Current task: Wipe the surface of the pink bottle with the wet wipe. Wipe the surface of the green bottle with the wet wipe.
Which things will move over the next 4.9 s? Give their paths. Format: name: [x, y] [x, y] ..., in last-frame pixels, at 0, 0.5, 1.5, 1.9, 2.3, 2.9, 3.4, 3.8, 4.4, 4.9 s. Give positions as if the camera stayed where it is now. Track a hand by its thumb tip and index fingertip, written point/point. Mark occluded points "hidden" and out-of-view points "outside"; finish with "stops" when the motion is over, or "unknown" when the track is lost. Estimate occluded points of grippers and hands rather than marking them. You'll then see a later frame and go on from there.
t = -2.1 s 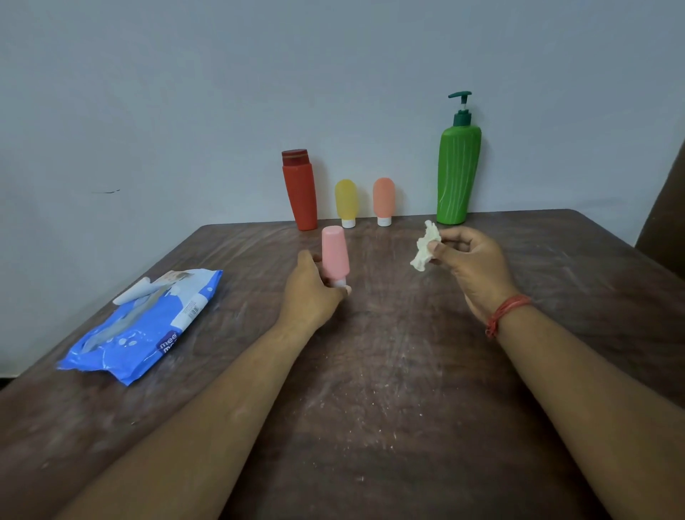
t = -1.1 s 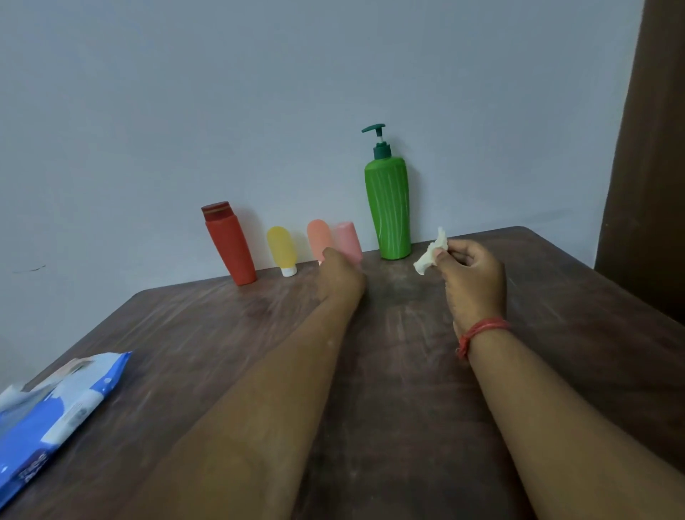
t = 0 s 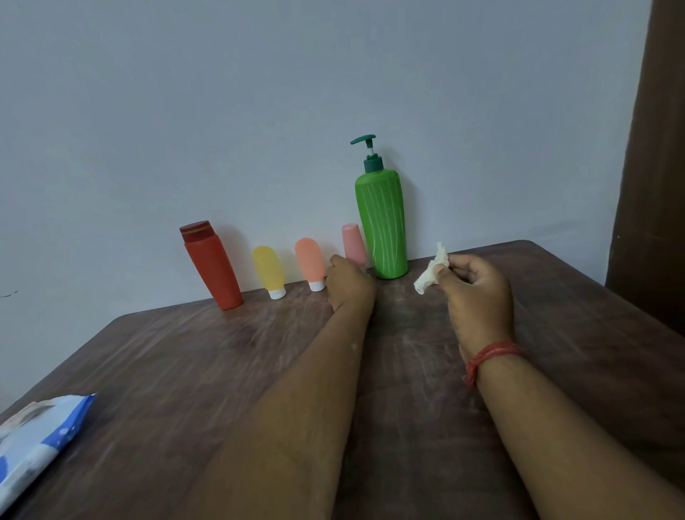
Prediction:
green pump bottle: [381, 218] [381, 218] [385, 233] [269, 336] [219, 382] [256, 390] [257, 402] [264, 410] [261, 410] [257, 389]
white wet wipe: [431, 270] [440, 266] [450, 259] [363, 317] [264, 377] [276, 335] [271, 351] [269, 332] [267, 338] [275, 316]
left hand: [362, 274]/[343, 267] [375, 238]/[357, 223] [384, 220]/[366, 210] [254, 309]/[257, 305] [178, 359]/[229, 342] [205, 359]/[291, 373] [205, 363]/[296, 386] [226, 382]/[299, 377] [242, 391]/[282, 353] [218, 371]/[295, 381]
right hand: [436, 266]/[433, 261] [442, 261]/[442, 258] [456, 258]/[457, 254] [370, 317]/[360, 314] [282, 382]/[265, 365] [292, 357]/[273, 324] [290, 378]/[264, 343] [296, 370]/[253, 331] [284, 360]/[248, 341] [265, 351]/[267, 340]

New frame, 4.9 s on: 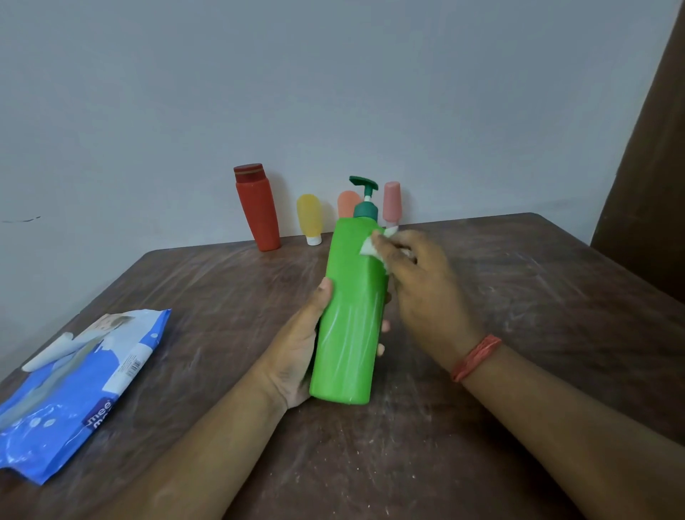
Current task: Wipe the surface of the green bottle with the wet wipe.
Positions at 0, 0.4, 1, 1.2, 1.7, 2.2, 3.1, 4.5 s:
green pump bottle: [352, 302] [357, 310] [337, 296] [333, 300] [340, 306] [324, 291] [314, 290] [329, 285]
white wet wipe: [376, 243] [394, 234] [358, 249] [354, 275] [372, 241] [341, 270] [326, 317] [319, 310]
left hand: [337, 281]/[380, 299] [334, 281]/[382, 305] [314, 271]/[369, 286] [313, 273]/[366, 288] [322, 278]/[373, 295] [296, 272]/[343, 284] [289, 274]/[340, 279] [311, 272]/[341, 264]
right hand: [368, 270]/[365, 263] [419, 255]/[402, 236] [390, 284]/[366, 253] [385, 290]/[358, 271] [387, 273]/[371, 244] [364, 291]/[342, 268] [347, 315]/[332, 310] [351, 321]/[323, 307]

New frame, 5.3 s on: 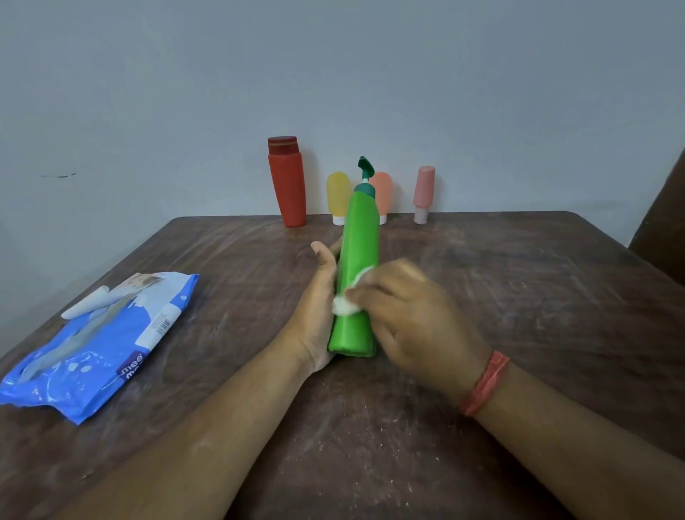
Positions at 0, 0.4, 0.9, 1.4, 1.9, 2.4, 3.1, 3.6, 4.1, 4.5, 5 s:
green pump bottle: [358, 266] [354, 267] [351, 267] [350, 268] [352, 268] [350, 268] [351, 264] [342, 265] [335, 263] stops
white wet wipe: [351, 295] [347, 322] [345, 316] [358, 302] [359, 291] [358, 315] [359, 320] [365, 287] [366, 311] [337, 336] [340, 331]
left hand: [321, 239]/[367, 240] [321, 242]/[365, 241] [324, 243]/[364, 245] [328, 242]/[360, 248] [339, 245]/[357, 244] [337, 246]/[354, 248] [330, 246]/[349, 259] [313, 249]/[366, 259] [307, 249]/[360, 256] [308, 250]/[357, 264] [302, 250]/[355, 263]
right hand: [371, 303]/[350, 295] [369, 318]/[346, 318] [364, 322]/[341, 314] [382, 308]/[361, 308] [372, 299]/[364, 298] [370, 318]/[366, 319] [370, 322]/[368, 323] [374, 296]/[368, 295] [376, 313]/[372, 312] [358, 329]/[341, 329] [366, 322]/[341, 327]

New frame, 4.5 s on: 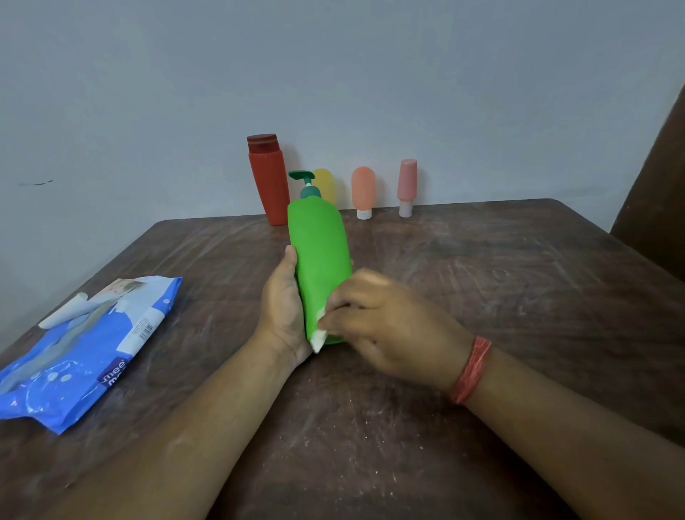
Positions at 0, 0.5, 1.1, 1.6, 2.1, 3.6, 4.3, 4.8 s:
green pump bottle: [320, 263] [317, 262] [354, 275] [359, 283] [356, 282] [359, 281] stops
white wet wipe: [320, 331] [323, 326] [391, 244] [395, 232] [378, 237] [408, 256] [419, 248] [414, 253]
left hand: [291, 248]/[340, 259] [284, 247]/[339, 258] [331, 249]/[386, 270] [345, 255]/[397, 285] stops
right hand: [341, 324]/[324, 324] [349, 316]/[324, 323] [407, 250]/[393, 238] [413, 245]/[399, 222] [402, 257]/[383, 233] [410, 244]/[419, 243] [420, 237]/[427, 241] [414, 242]/[423, 244]

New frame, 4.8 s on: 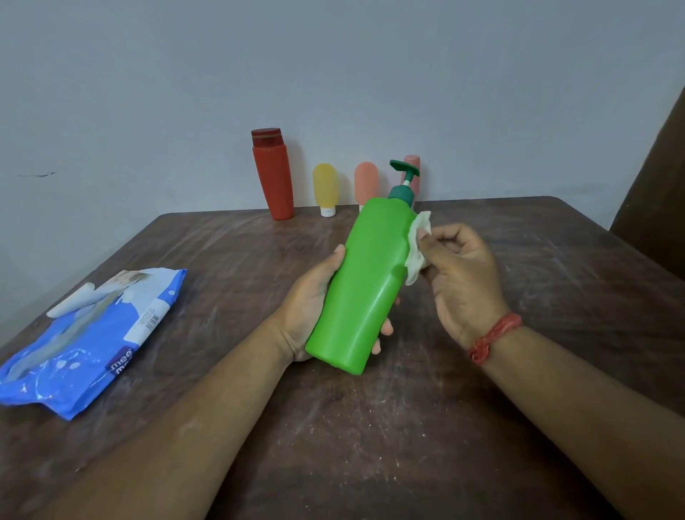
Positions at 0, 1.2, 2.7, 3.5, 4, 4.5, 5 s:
green pump bottle: [366, 277] [332, 266] [307, 264] [359, 272] [370, 275] [334, 273] [298, 262]
white wet wipe: [417, 248] [363, 293] [329, 303] [350, 250] [377, 207] [317, 314] [350, 299]
left hand: [350, 248]/[402, 280] [306, 234]/[355, 244] [274, 234]/[334, 244] [322, 224]/[380, 248] [326, 224]/[396, 252] [282, 226]/[352, 264] [255, 230]/[322, 238]
right hand: [417, 236]/[426, 239] [359, 281]/[367, 284] [345, 303]/[322, 290] [361, 256]/[348, 239] [404, 232]/[377, 196] [344, 330]/[315, 322] [358, 307]/[346, 299]

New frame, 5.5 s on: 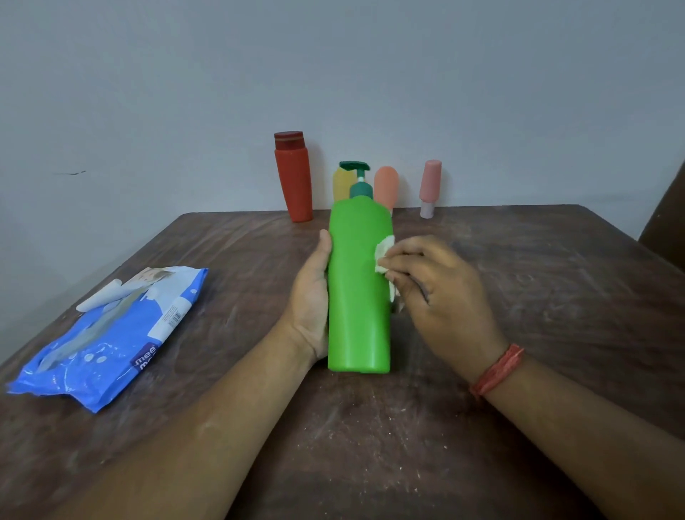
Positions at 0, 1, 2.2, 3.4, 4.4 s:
green pump bottle: [360, 277] [406, 298] [396, 297] [360, 280] [381, 286]
white wet wipe: [386, 263] [434, 197] [461, 212] [384, 233] [423, 190]
left hand: [334, 230]/[392, 251] [409, 245]/[427, 269] [380, 239]/[442, 271] [360, 226]/[390, 244] [366, 234]/[428, 257]
right hand: [394, 271]/[383, 261] [475, 201]/[442, 180] [440, 213]/[463, 196] [414, 269]/[384, 231] [438, 236]/[422, 195]

